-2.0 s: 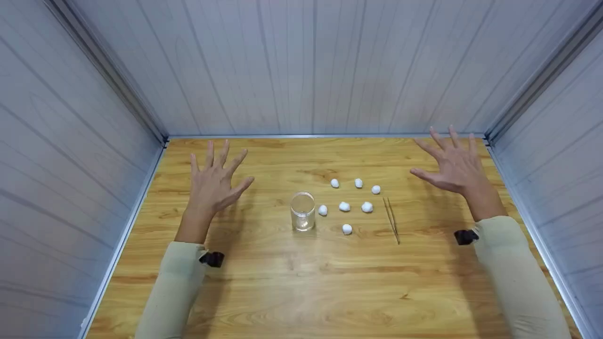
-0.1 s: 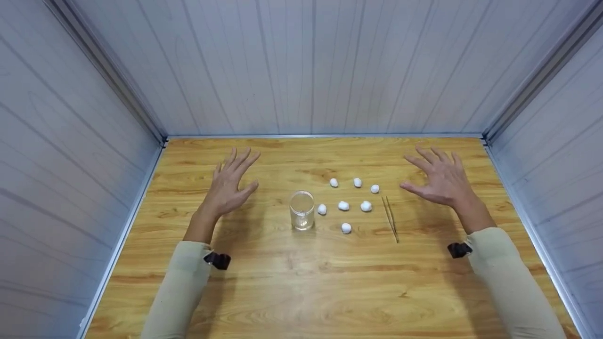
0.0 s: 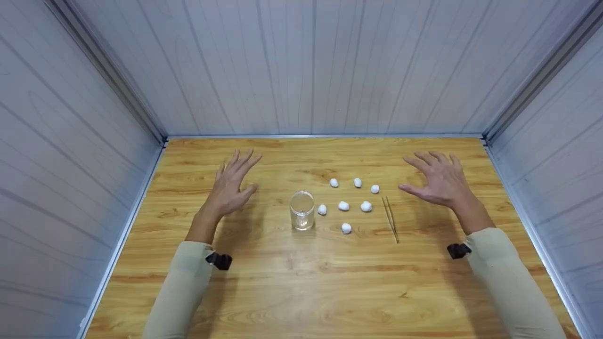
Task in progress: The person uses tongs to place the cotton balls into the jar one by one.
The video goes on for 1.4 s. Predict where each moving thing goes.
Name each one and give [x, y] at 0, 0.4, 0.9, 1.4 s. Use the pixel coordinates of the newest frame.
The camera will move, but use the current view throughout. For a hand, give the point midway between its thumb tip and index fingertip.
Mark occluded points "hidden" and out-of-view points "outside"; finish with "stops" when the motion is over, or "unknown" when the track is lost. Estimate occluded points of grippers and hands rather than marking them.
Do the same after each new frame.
left hand: [256, 167] [259, 172] [268, 183] [279, 193]
right hand: [400, 171] [396, 179] [391, 191] [389, 197]

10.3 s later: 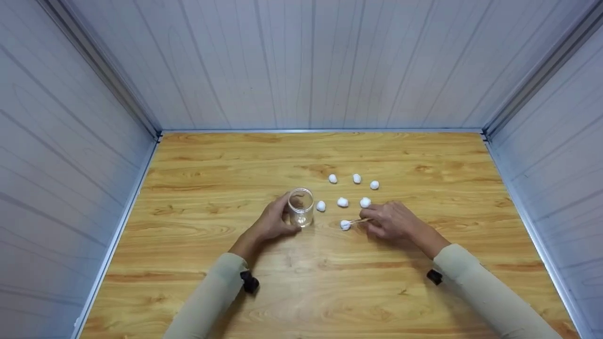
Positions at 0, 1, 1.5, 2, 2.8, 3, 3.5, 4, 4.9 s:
thin metal tongs: [365, 219] [364, 214] [366, 210] [365, 203] [364, 191] [365, 189] [362, 186] [358, 182] [339, 185]
white cotton ball: [345, 224] [344, 218] [346, 214] [345, 207] [342, 194] [343, 191] [340, 188] [336, 185] [317, 188]
right hand: [362, 221] [364, 214] [364, 209] [363, 204] [361, 191] [362, 189] [360, 185] [356, 182] [337, 184]

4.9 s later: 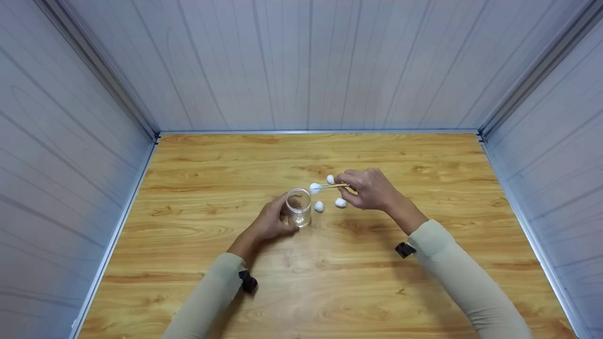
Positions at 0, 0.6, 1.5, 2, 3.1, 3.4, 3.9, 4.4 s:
thin metal tongs: [337, 186] [327, 189] [320, 199] [320, 199] [325, 190] [330, 188] [343, 185] [355, 182]
white cotton ball: [315, 188] [305, 192] [299, 203] [298, 205] [299, 220] stops
right hand: [335, 185] [325, 188] [318, 198] [319, 198] [327, 189] [331, 186] [342, 184] [353, 182]

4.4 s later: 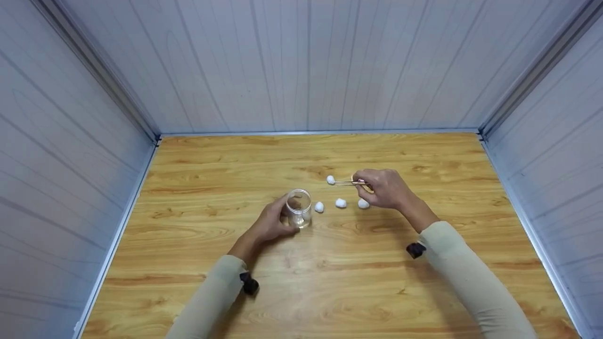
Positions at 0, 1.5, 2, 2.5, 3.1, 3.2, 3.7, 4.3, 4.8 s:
thin metal tongs: [355, 183] [364, 193] [360, 197] stops
right hand: [353, 182] [358, 192] [356, 196] stops

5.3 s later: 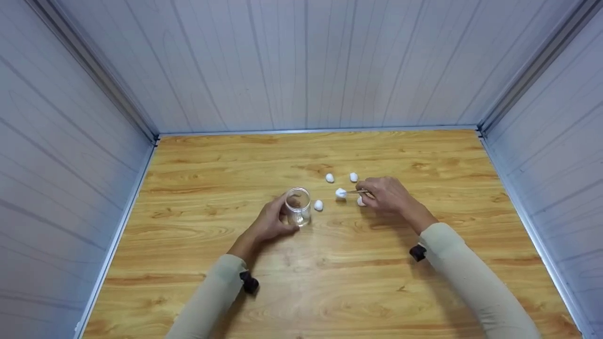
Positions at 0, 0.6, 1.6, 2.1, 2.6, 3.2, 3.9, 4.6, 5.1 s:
thin metal tongs: [360, 191] [361, 186] [357, 182] [353, 182] [346, 182] [335, 181] [322, 186] [317, 194] [315, 196]
white cotton ball: [340, 193] [340, 187] [336, 183] [332, 183] [324, 183] [314, 183] [301, 189] [296, 198] [294, 201]
right hand: [356, 191] [356, 185] [353, 182] [349, 181] [342, 181] [332, 181] [320, 185] [314, 193] [313, 196]

